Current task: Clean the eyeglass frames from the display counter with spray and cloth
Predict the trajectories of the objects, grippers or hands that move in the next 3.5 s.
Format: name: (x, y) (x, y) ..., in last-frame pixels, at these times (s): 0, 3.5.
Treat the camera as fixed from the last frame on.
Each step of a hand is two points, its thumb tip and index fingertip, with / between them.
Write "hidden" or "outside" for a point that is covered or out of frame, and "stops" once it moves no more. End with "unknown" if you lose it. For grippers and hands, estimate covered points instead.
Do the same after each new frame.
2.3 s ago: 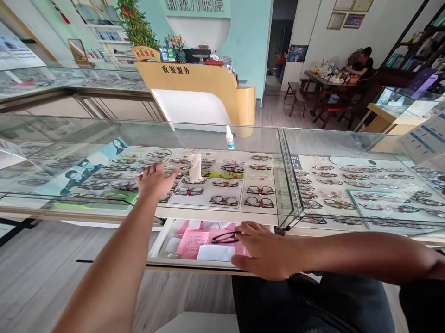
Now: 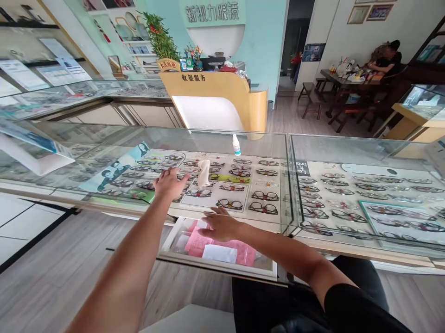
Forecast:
right hand: (198, 234)/(202, 223) (271, 236)/(271, 204)

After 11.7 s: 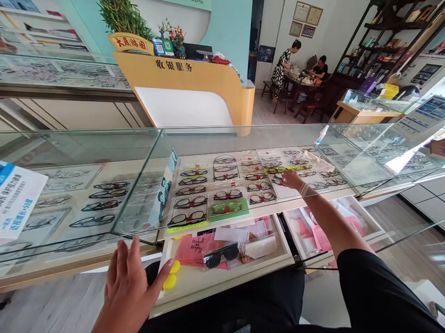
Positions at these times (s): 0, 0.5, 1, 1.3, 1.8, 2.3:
dark round eyeglasses with red tag: hidden (286, 194) (274, 216) (261, 197) stops
left hand: (168, 256)/(135, 238) (173, 261)/(154, 236) (174, 264)/(159, 236) (173, 265)/(157, 238) (173, 266)/(159, 240) (170, 260)/(159, 234)

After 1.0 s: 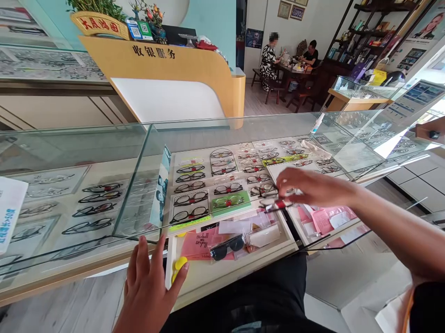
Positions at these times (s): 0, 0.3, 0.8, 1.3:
dark round eyeglasses with red tag: (277, 204) (261, 188) stops
right hand: (281, 198)/(278, 202) (267, 183)/(264, 185) (264, 183)/(260, 183) (277, 224)/(276, 226)

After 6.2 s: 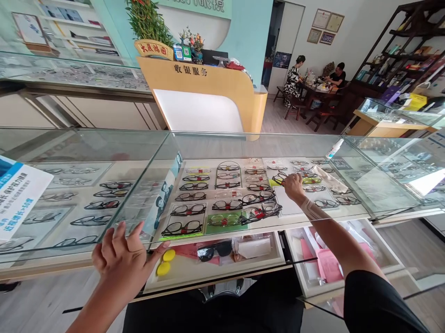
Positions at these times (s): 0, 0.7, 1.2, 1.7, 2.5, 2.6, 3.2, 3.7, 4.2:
black eyeglasses with red tag: (282, 179) (329, 248) (280, 184) (256, 182) stops
left hand: (163, 245)/(142, 224) (169, 247)/(148, 218) (169, 241)/(148, 221) (173, 239)/(151, 220) (172, 239)/(151, 220) (172, 238)/(150, 220) (173, 239)/(151, 221) (169, 240)/(149, 221) (167, 245)/(145, 216)
right hand: (285, 181)/(284, 184) (337, 250)/(339, 258) (284, 182)/(285, 189) (259, 185)/(258, 185) (258, 178)/(258, 179) (259, 178)/(258, 176) (260, 171)/(251, 165) (268, 228)/(276, 234) (314, 241)/(312, 242)

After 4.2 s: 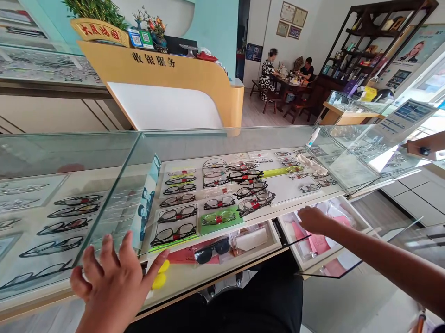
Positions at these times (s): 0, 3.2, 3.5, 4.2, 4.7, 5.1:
thin metal-framed eyeglasses: hidden (299, 224) (307, 211) (237, 157) stops
left hand: (160, 253)/(127, 228) (160, 260)/(147, 236) (161, 262)/(148, 237) (158, 260)/(147, 235) stops
right hand: (302, 220)/(301, 221) (310, 219)/(309, 225) (317, 202)/(318, 209) (242, 157)/(243, 160) stops

